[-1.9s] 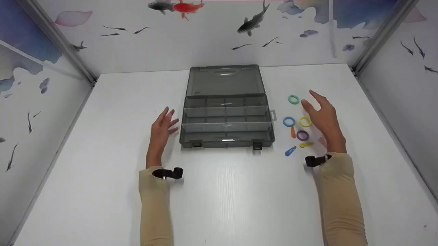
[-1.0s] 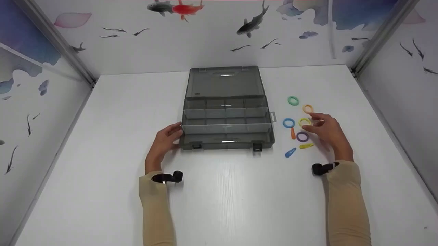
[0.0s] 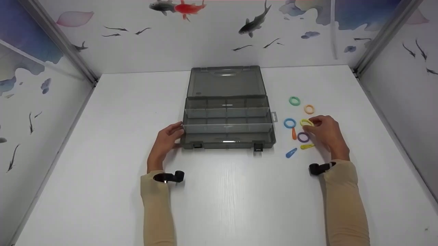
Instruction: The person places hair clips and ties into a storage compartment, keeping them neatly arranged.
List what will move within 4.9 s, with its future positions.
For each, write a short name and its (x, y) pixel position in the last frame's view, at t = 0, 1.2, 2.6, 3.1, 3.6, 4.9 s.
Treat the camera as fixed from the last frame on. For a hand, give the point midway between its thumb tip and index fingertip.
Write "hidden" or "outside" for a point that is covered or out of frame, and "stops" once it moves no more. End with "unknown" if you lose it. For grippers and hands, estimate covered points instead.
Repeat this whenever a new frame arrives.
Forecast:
yellow hair tie: (307, 123) (298, 110) (241, 93) (224, 95) (209, 96) (194, 109)
right hand: (308, 124) (300, 112) (245, 96) (227, 98) (212, 99) (196, 103)

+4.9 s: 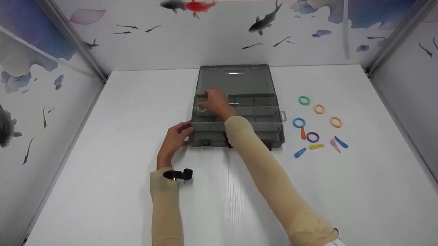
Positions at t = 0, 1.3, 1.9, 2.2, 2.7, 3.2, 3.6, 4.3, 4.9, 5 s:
orange hair tie: (336, 122) (336, 122) (336, 122) (336, 122) (336, 122) (336, 122) (337, 122) (336, 119) (324, 107) (321, 105)
right hand: (204, 101) (245, 103) (284, 103) (303, 98) (336, 100) (343, 112) (341, 121) (339, 120) (325, 108) (321, 107)

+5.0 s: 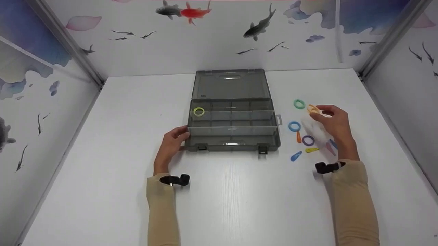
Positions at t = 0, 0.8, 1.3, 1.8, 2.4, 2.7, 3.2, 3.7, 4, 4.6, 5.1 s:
orange hair tie: (315, 109) (278, 97) (251, 95) (228, 93) (209, 103) (209, 103) (214, 114) stops
right hand: (316, 111) (280, 99) (254, 98) (231, 97) (214, 106) (213, 106) (212, 106) (224, 100) (240, 95) (283, 97) (314, 105)

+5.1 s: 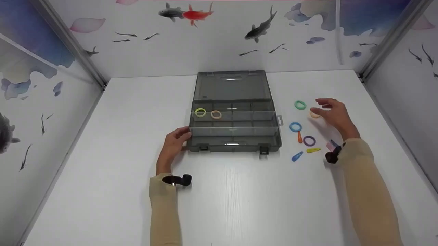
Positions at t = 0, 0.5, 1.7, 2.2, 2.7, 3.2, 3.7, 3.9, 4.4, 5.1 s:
orange hair tie: (315, 113) (315, 114) (313, 98) (293, 86) (267, 86) (240, 94) (227, 100) (226, 101) (226, 103) (227, 105)
right hand: (315, 106) (317, 112) (313, 99) (295, 88) (270, 89) (243, 96) (230, 103) (229, 104) (229, 106) (229, 107)

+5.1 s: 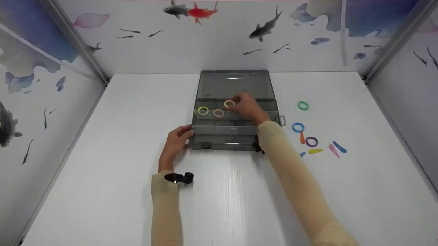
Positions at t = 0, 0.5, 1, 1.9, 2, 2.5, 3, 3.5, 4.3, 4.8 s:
green hair tie: (303, 106) (303, 106) (303, 106) (303, 106) (303, 106) (303, 106) (303, 104) (303, 104) (294, 89) (276, 89)
right hand: (232, 106) (235, 104) (245, 102) (300, 92) (304, 93) (306, 104) (305, 106) (304, 106) (295, 92) (277, 92)

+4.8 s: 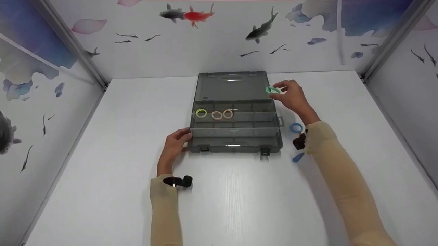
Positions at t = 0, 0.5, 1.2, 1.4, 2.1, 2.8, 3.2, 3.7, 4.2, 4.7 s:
green hair tie: (273, 90) (253, 93) (240, 103) (240, 105) (239, 114) stops
right hand: (274, 93) (255, 96) (243, 106) (243, 107) (242, 106) (253, 102) (269, 102) (289, 107) (297, 118) (298, 127)

